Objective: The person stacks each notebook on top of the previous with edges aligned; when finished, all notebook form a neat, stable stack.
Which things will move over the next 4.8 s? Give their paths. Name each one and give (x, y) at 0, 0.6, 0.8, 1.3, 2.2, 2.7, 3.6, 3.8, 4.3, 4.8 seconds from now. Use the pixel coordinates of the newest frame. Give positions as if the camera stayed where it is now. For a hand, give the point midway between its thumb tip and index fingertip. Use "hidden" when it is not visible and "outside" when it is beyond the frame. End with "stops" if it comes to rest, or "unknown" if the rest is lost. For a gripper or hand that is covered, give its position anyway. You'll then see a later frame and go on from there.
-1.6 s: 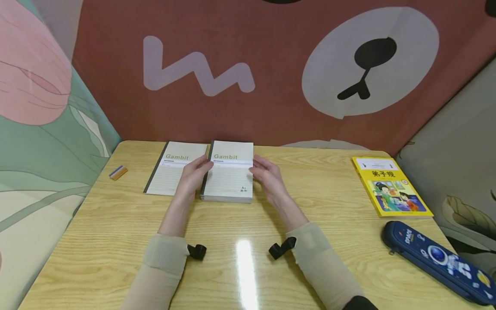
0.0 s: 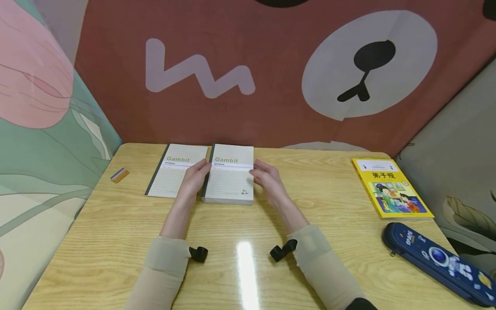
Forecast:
white Gambit notebook: (177, 170) (177, 170) (177, 170) (177, 170) (170, 172) (164, 169) (206, 158) (217, 160) (230, 163) (230, 166)
left hand: (209, 162) (195, 153) (187, 147) (164, 144) (153, 153) unknown
right hand: (254, 165) (250, 155) (235, 148) (191, 148) (192, 155) (190, 162) (236, 153) (246, 156) (259, 158) (258, 161)

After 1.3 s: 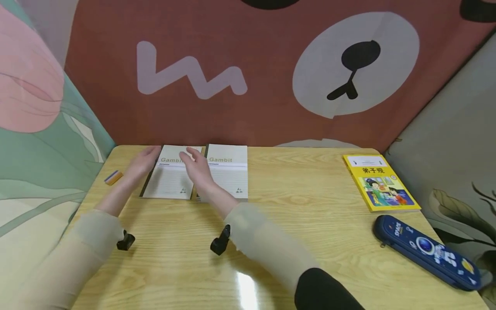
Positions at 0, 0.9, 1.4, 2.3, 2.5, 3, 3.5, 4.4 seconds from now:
white Gambit notebook: (172, 171) (165, 173) (159, 170) (201, 158) (211, 160) (225, 163) (225, 165) (224, 169)
left hand: (158, 145) (147, 154) unknown
right hand: (185, 149) (187, 155) (185, 162) (230, 153) (240, 155) (252, 157) (251, 160) (249, 161)

